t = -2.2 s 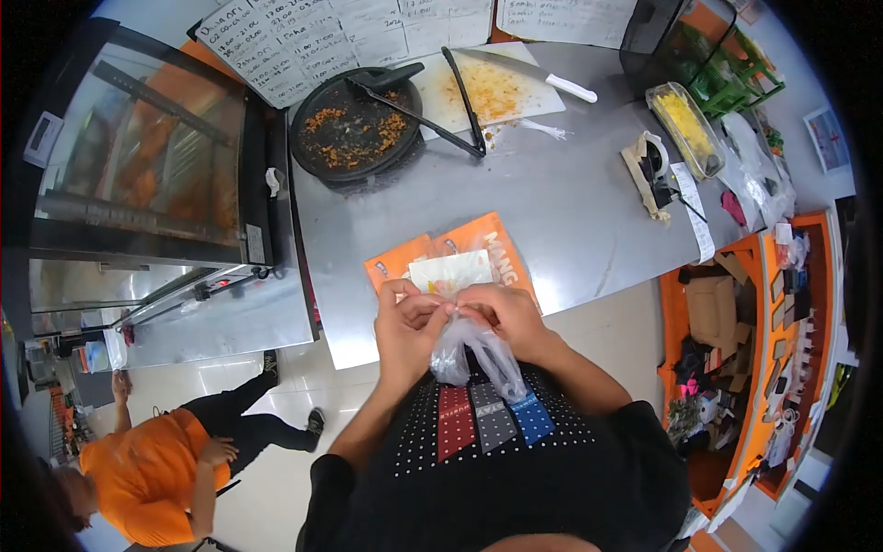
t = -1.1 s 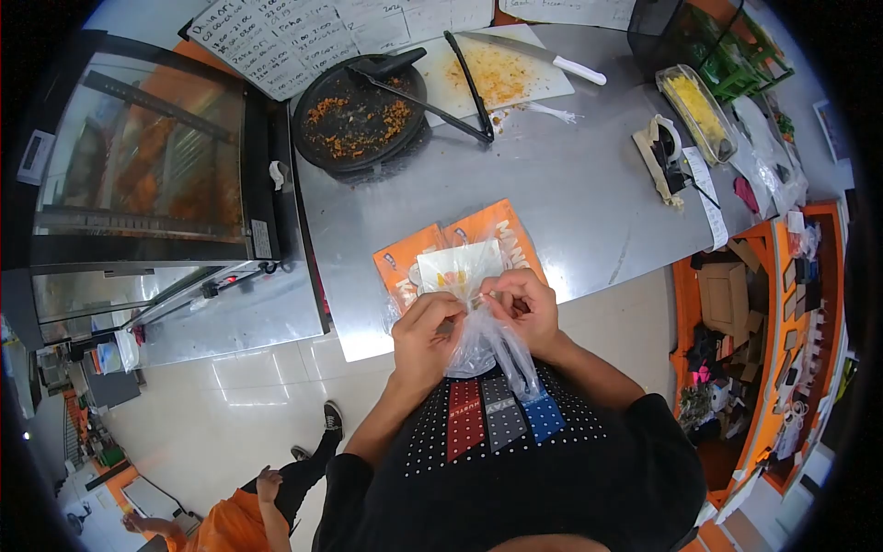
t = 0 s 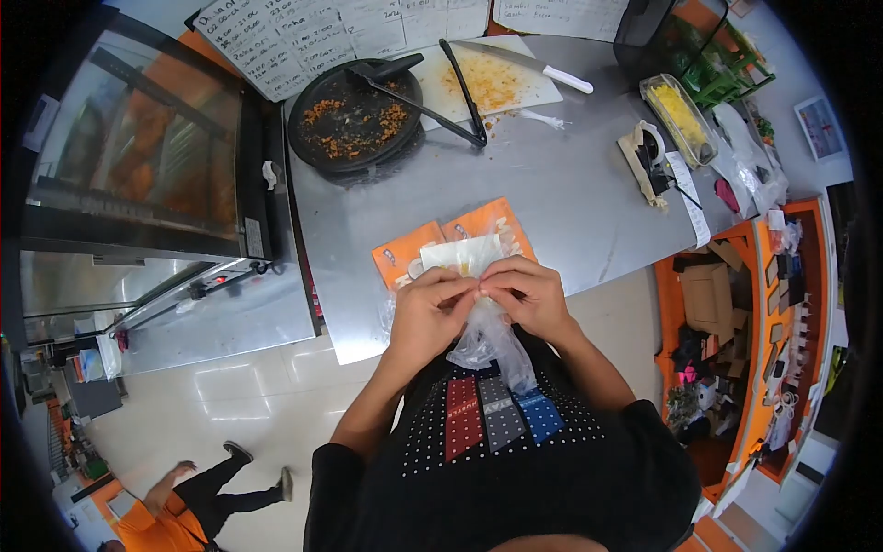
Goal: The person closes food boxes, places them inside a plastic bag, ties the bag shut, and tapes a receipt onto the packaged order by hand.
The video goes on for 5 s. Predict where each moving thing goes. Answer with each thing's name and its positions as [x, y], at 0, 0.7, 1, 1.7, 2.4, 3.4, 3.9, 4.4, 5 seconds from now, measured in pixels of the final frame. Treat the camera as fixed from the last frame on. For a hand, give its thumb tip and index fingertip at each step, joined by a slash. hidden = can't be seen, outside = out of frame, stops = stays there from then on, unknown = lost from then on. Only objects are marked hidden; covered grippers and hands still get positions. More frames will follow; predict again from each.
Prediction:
clear plastic bag of orange food boxes: [457, 262] [456, 264] [460, 258] [481, 259] [611, 205] [602, 203] [606, 206] stops
white printed paper receipt: [688, 197] [688, 197] [688, 197] [686, 200] [728, 198] [573, 243] [578, 211] [580, 193] [582, 192]
left hand: [473, 294]/[476, 283] [471, 294]/[471, 286] [464, 296]/[460, 285] [483, 238]/[453, 227] [659, 215]/[649, 202] [551, 227]/[505, 197] [587, 214]/[575, 182] [594, 216]/[588, 184] [595, 215]/[591, 183]
right hand: [490, 290]/[486, 282] [523, 292]/[522, 272] [496, 309]/[500, 291] [702, 236]/[710, 238] [754, 199]/[751, 201] [595, 280]/[604, 268] [612, 283]/[608, 269] [676, 178]/[674, 175] [668, 173]/[665, 175]

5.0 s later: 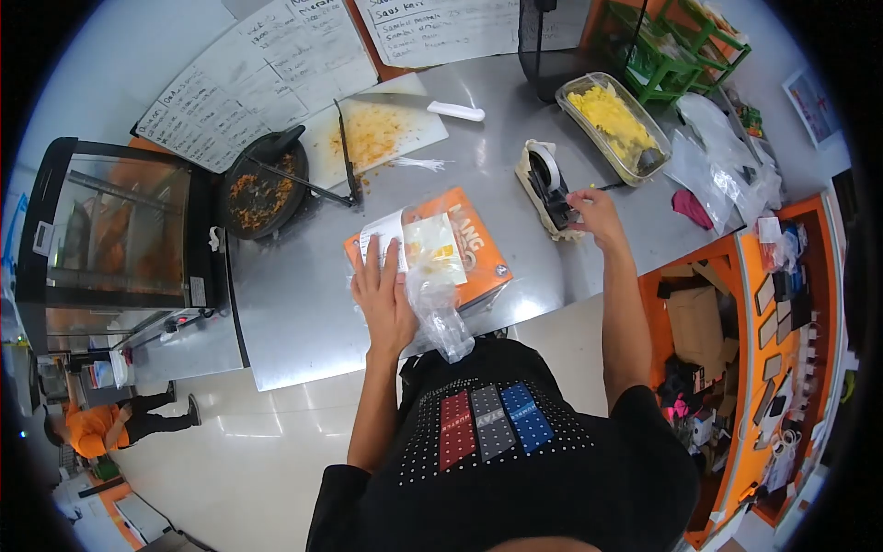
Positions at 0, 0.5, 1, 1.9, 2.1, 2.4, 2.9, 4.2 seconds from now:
clear plastic bag of orange food boxes: [429, 258] [431, 259] [418, 262] [418, 263] [419, 262] [427, 260] [429, 264] [396, 281]
white printed paper receipt: [385, 254] [385, 248] [379, 255] [383, 250] [383, 253] [384, 259] [384, 259] [390, 275]
left hand: [398, 277]/[394, 243] [398, 276]/[395, 242] [401, 277]/[393, 244] [402, 277]/[390, 244] [396, 289]/[375, 258] [401, 315]/[374, 290] [420, 328]/[382, 317] [382, 315]/[369, 310]
right hand: [568, 198]/[568, 201] [577, 222]/[577, 226] [455, 213]/[459, 208] [466, 197]/[480, 174] [563, 202]/[578, 190] [568, 206]/[572, 205] [580, 222]/[578, 223] [366, 261]/[369, 254]

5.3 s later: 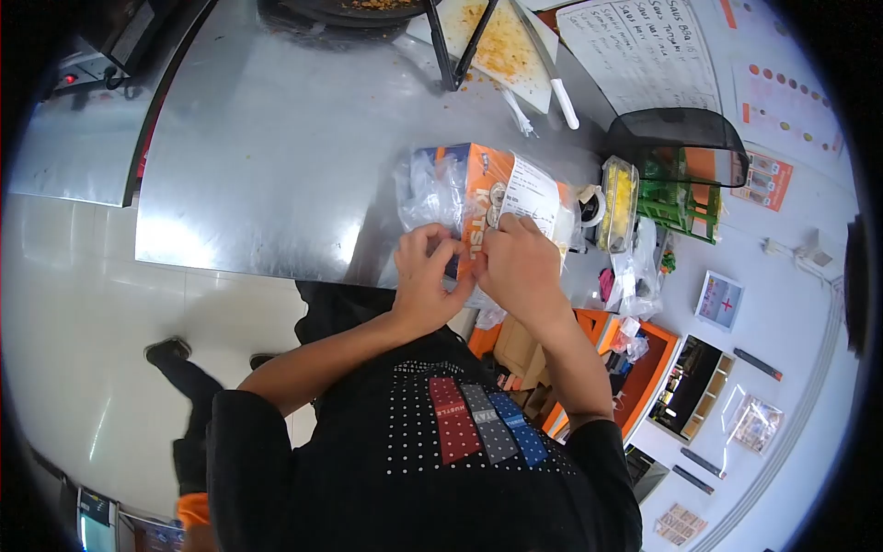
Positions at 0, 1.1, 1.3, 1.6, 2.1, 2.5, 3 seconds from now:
clear plastic bag of orange food boxes: [483, 214] [484, 219] [486, 218] [499, 226] [491, 222] [559, 291] [620, 321]
left hand: [464, 275]/[462, 256] [488, 225]/[469, 178] [487, 224]/[468, 177] [462, 209]/[434, 170] [428, 199]/[433, 188] [525, 295]/[513, 255] [603, 313]/[605, 282]
right hand: [484, 259]/[493, 251] [505, 243]/[514, 225] [510, 243]/[515, 225] [593, 235]/[598, 228] [552, 254]/[540, 226] [588, 327]/[589, 288] [621, 368]/[623, 344]

